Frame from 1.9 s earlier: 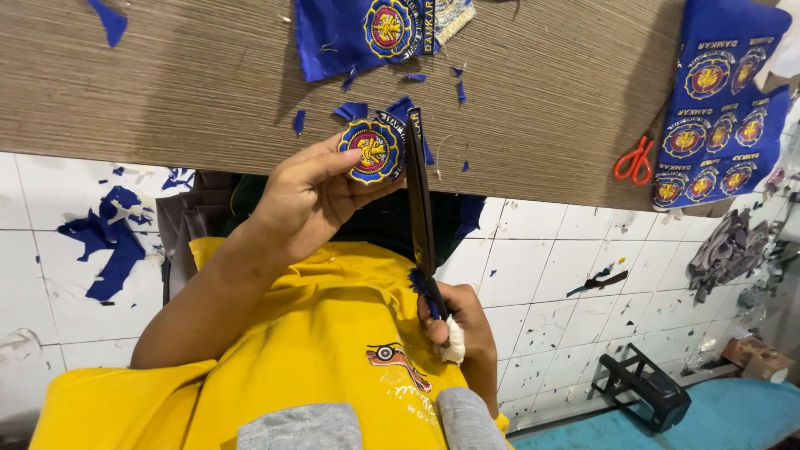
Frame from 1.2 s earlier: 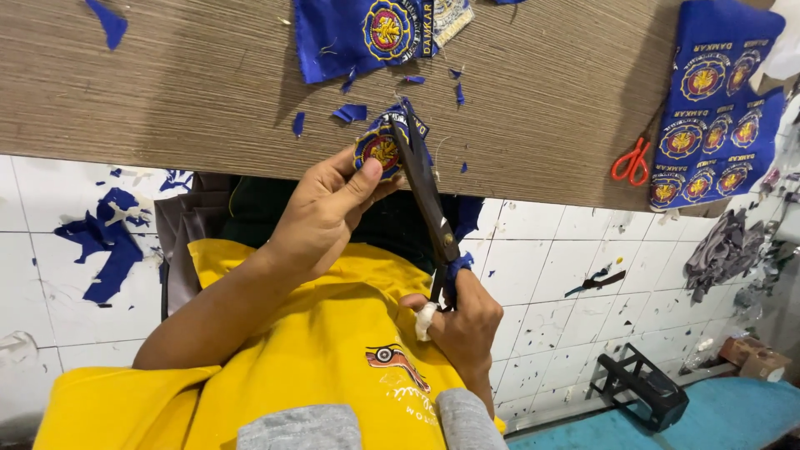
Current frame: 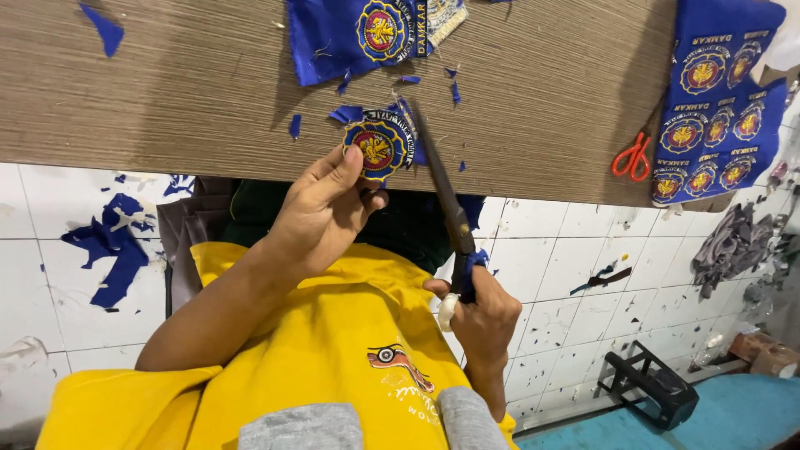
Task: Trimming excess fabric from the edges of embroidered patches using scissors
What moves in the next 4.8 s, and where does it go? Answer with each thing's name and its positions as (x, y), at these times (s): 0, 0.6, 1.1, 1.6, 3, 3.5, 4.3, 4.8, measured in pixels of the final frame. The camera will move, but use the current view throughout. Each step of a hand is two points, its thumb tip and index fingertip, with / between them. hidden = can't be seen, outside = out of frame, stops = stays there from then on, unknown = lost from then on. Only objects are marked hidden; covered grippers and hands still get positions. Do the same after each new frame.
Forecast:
large black tailor's scissors: (452, 215) (455, 219) (483, 207) (619, 172) (473, 226) (470, 227) (443, 283) (433, 273)
trimmed round embroidered patch: (379, 148) (380, 146) (395, 172) (430, 230) (389, 167) (385, 172) (391, 176) (385, 182)
left hand: (355, 153)/(368, 151) (353, 155)/(375, 141) (373, 171)/(398, 162) (428, 227)/(436, 222) (386, 173)/(386, 147) (380, 171)/(389, 155) (383, 171)/(392, 171) (380, 176)/(391, 176)
right hand: (425, 282)/(469, 300) (424, 285)/(466, 290) (433, 269)/(462, 272) (452, 232)/(483, 232) (449, 278)/(496, 284) (455, 273)/(504, 284) (507, 358)/(444, 350) (502, 350)/(439, 351)

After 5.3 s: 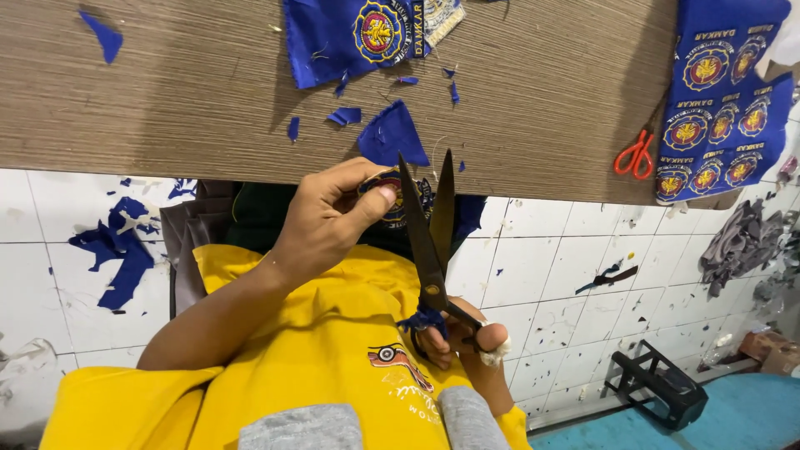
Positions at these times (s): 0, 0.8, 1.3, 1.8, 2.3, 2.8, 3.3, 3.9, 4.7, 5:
large black tailor's scissors: (430, 262) (432, 269) (427, 272) (418, 273) (451, 249) (453, 237) (457, 262) (435, 274) (452, 241) (456, 240)
trimmed round embroidered patch: (391, 196) (391, 181) (382, 183) (377, 193) (380, 178) (373, 177) (387, 181) (388, 193) (378, 174) (375, 170)
left hand: (389, 190)/(401, 193) (385, 181)/(397, 162) (376, 179)/(382, 191) (377, 188)/(367, 206) (370, 173)/(373, 173) (372, 172)/(375, 174) (379, 177)/(389, 159) (383, 190)/(393, 180) (370, 173)/(378, 157) (367, 170)/(367, 126)
right hand: (507, 333)/(442, 344) (510, 344)/(445, 356) (504, 346)/(441, 357) (480, 339)/(433, 358) (434, 339)/(451, 307) (431, 294)/(484, 304) (509, 359)/(459, 347) (515, 344)/(456, 359) (429, 311)/(477, 305) (437, 293)/(488, 301)

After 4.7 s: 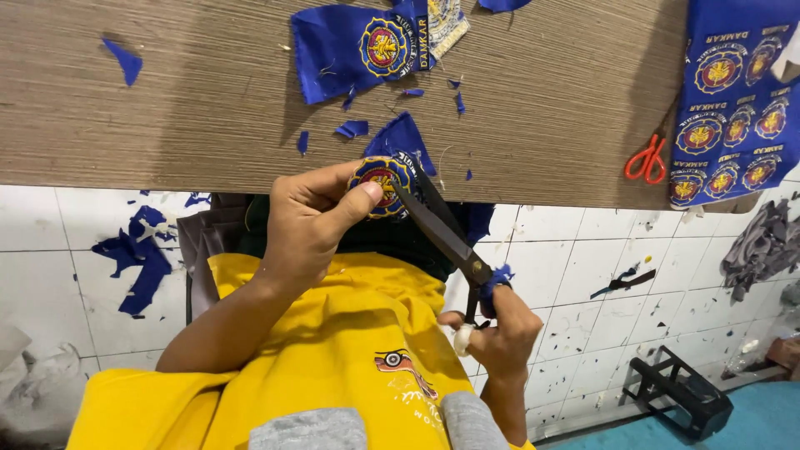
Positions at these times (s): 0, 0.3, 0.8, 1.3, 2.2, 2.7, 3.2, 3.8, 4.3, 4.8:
large black tailor's scissors: (460, 250) (464, 249) (477, 243) (482, 236) (476, 261) (446, 280) (442, 280) (476, 244) stops
trimmed round embroidered patch: (384, 188) (381, 183) (393, 185) (400, 183) (399, 193) (393, 194) (389, 197) (403, 203) (393, 201) (394, 204)
left hand: (376, 187)/(384, 171) (373, 184)/(373, 141) (387, 185)/(389, 160) (393, 187)/(396, 159) (391, 188)/(399, 167) (392, 188)/(399, 168) (388, 190)/(396, 174) (398, 194)/(404, 185) (391, 194)/(384, 127) (389, 194)/(396, 182)
right hand: (437, 320)/(485, 314) (445, 302)/(497, 310) (459, 293)/(505, 303) (461, 285)/(511, 300) (500, 367)/(472, 328) (505, 356)/(458, 336) (521, 365)/(457, 362) (457, 336)/(472, 308) (452, 300)/(504, 315) (457, 292)/(500, 319)

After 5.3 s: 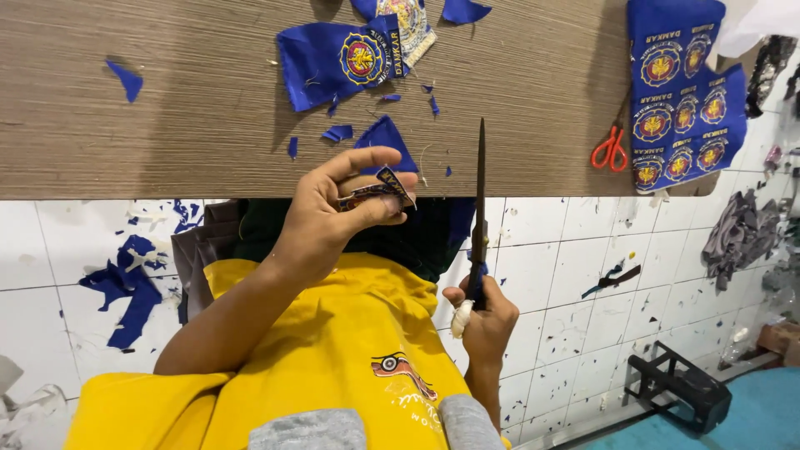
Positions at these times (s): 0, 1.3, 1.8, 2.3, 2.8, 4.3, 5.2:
large black tailor's scissors: (480, 231) (449, 205) (446, 204) (450, 201) (451, 199) (448, 196) (503, 89)
trimmed round embroidered patch: (378, 191) outside outside stops
embroidered patch on blue fabric piece: (341, 61) (341, 61) (331, 68) (349, 121) (346, 112) (330, 108) (414, 98)
blue fabric strip with white-backed patch: (408, 22) (408, 22) outside (397, 53) (393, 40) stops
left hand: (396, 204)/(396, 160) outside outside (355, 74)/(359, 26) (349, 128)/(337, 85) (331, 128)/(310, 48) (406, 153)/(394, 111)
right hand: (451, 286)/(463, 293) (425, 257)/(427, 266) (424, 259)/(436, 271) (425, 251)/(430, 264) (418, 250)/(423, 265) (417, 247)/(425, 262) (484, 195)/(450, 196)

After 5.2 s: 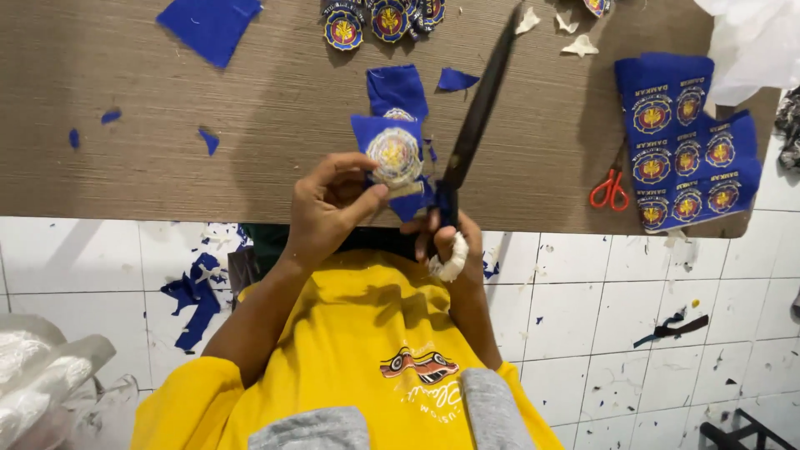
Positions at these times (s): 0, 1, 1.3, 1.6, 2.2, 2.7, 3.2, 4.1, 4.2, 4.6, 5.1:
large black tailor's scissors: (465, 144) (525, 109) (580, 121) (498, 164) (410, 228) (408, 222) (409, 222) (405, 220) (407, 221) (415, 221) (424, 229)
embroidered patch on blue fabric piece: (390, 153) (428, 160) (435, 142) (374, 121) (362, 146) (370, 151) (365, 150) (363, 146) (365, 148) (391, 142) (384, 150)
left hand: (385, 191)/(376, 162) (417, 192)/(418, 165) (411, 189)/(408, 180) (363, 151)/(362, 139) (373, 165)/(364, 155) (377, 168)/(351, 150) (375, 166)/(349, 146) (376, 165)/(355, 150) (376, 163)/(357, 146) (379, 178)/(364, 144) (384, 181)/(375, 162)
right hand: (448, 224)/(430, 225) (436, 182)/(463, 184) (435, 162)/(465, 178) (459, 260)/(453, 241) (445, 300)/(428, 294) (438, 299)/(433, 291) (431, 295)/(431, 292) (419, 290)/(419, 294) (430, 292)/(418, 293) (427, 299)/(423, 292) (453, 315)/(430, 302)

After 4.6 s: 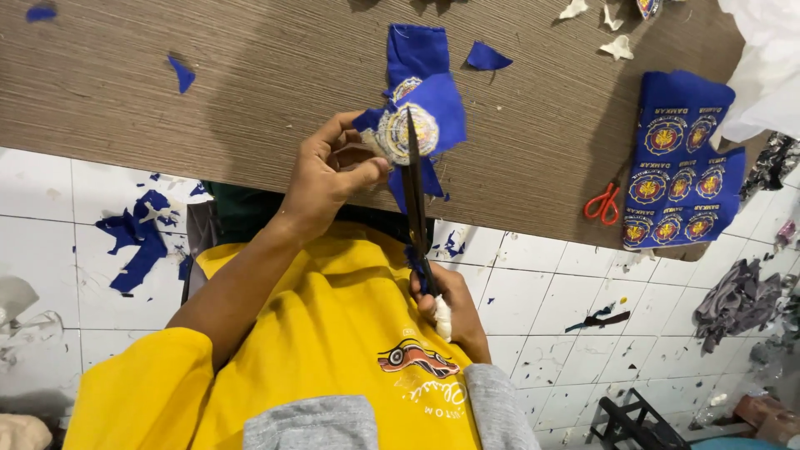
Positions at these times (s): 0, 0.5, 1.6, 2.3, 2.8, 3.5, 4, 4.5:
large black tailor's scissors: (418, 215) (426, 225) (425, 238) (425, 236) (429, 225) (432, 225) (438, 231) (441, 234)
embroidered patch on blue fabric piece: (412, 125) (406, 136) (399, 157) (400, 158) (410, 142) (400, 132) (408, 141) (416, 152)
left hand: (388, 162)/(376, 119) (397, 171)/(389, 146) (393, 176)/(353, 134) (393, 173)/(355, 137) (405, 174)/(388, 137) (404, 183)/(394, 182) (411, 193)/(403, 194) (426, 191)/(414, 197)
right hand: (422, 306)/(412, 290) (447, 326)/(418, 301) (466, 329)/(442, 311) (463, 332)/(443, 311) (465, 327)/(434, 311) (442, 334)/(422, 303) (445, 335)/(428, 302) (447, 341)/(425, 304)

